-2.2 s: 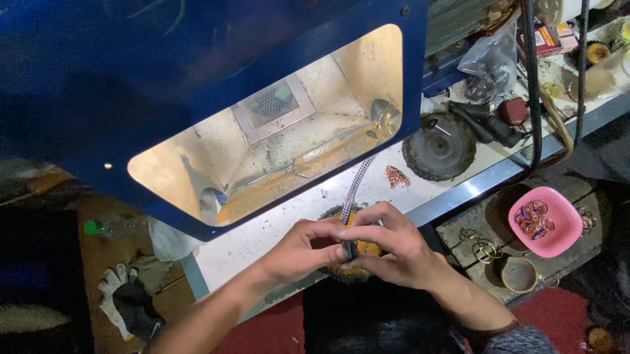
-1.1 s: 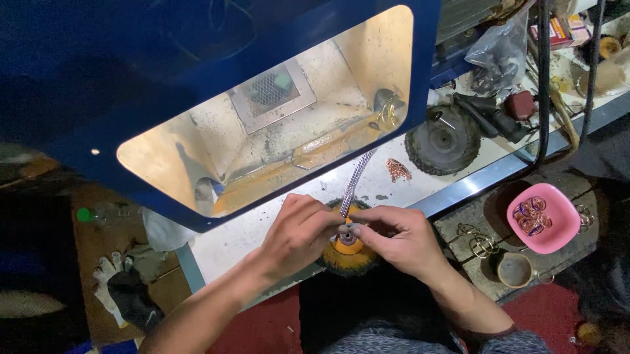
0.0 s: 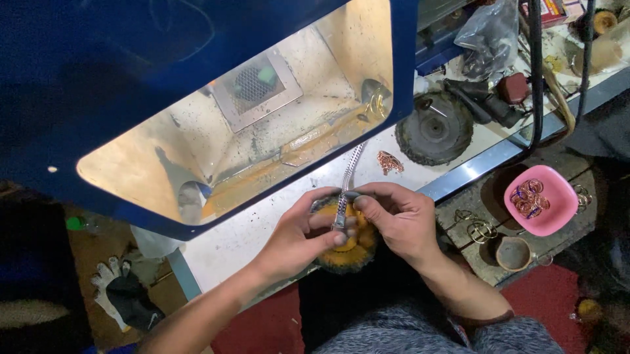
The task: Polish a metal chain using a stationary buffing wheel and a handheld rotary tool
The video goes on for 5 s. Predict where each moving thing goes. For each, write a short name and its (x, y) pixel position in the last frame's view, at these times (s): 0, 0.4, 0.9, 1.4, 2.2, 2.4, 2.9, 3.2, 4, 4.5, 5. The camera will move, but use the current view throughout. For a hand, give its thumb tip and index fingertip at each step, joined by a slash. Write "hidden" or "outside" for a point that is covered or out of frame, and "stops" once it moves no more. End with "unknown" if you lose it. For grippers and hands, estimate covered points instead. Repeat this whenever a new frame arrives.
silver link bracelet: (348, 178) (342, 168) (329, 168) (342, 166) (348, 168) (349, 167) (347, 164) stops
small folded gray sandpaper: (353, 195) (354, 205) (351, 213) (357, 206) (352, 212) (351, 209) (347, 213) (346, 210) (347, 209) (352, 209) (349, 213)
left hand: (350, 239)/(341, 195) (349, 228)/(342, 191) (342, 226)/(335, 192) (345, 225)/(344, 190) (348, 225)/(350, 209) (347, 226)/(348, 211) stops
right hand: (359, 197)/(360, 191) (355, 210)/(359, 202) (358, 217)/(357, 209) (364, 212)/(365, 205) (354, 216)/(353, 210) (352, 214)/(353, 210) (347, 217)/(349, 217) (348, 218)/(351, 216) (349, 220)/(350, 216) (355, 215)/(352, 210) (350, 220)/(352, 213)

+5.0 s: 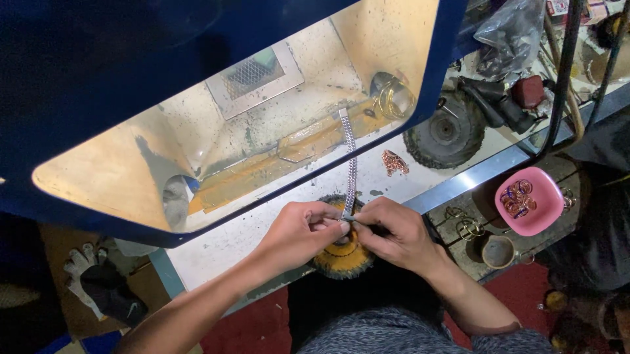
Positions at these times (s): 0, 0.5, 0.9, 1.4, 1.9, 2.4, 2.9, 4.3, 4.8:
right hand: (355, 226)/(356, 219) (355, 223)/(354, 216) (358, 226)/(357, 218) (356, 224)/(356, 219) (355, 222)/(353, 218) (355, 223)/(353, 219) (357, 225)/(353, 221) (365, 220)/(364, 216) (354, 219)/(352, 215)

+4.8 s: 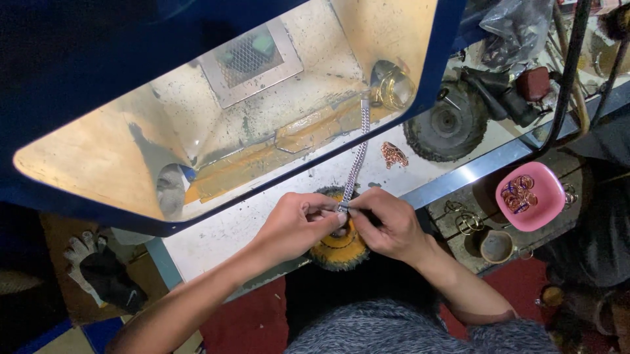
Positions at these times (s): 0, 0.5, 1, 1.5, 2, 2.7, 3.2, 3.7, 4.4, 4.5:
left hand: (347, 219)/(347, 208) (348, 220)/(348, 207) (344, 222)/(352, 223) (346, 221)/(350, 216) (346, 219)/(346, 206) stops

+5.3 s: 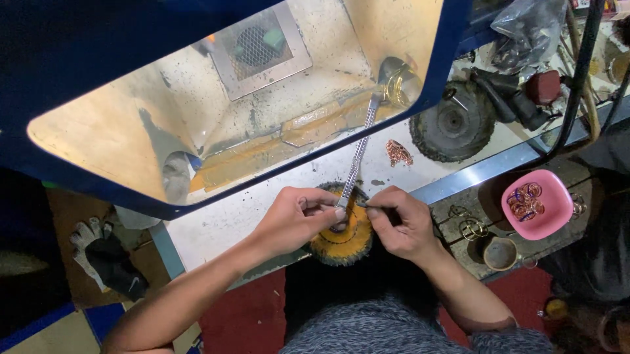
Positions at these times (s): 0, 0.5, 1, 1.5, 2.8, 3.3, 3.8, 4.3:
small folded gray sandpaper: (363, 205) (355, 205) (348, 201) (346, 202) (350, 208) (350, 208) (349, 209) (347, 203)
right hand: (370, 207)/(369, 204) (362, 208)/(360, 204) (354, 208)/(350, 205) (354, 208)/(348, 205) (357, 212)/(351, 207) (355, 212)/(350, 207) stops

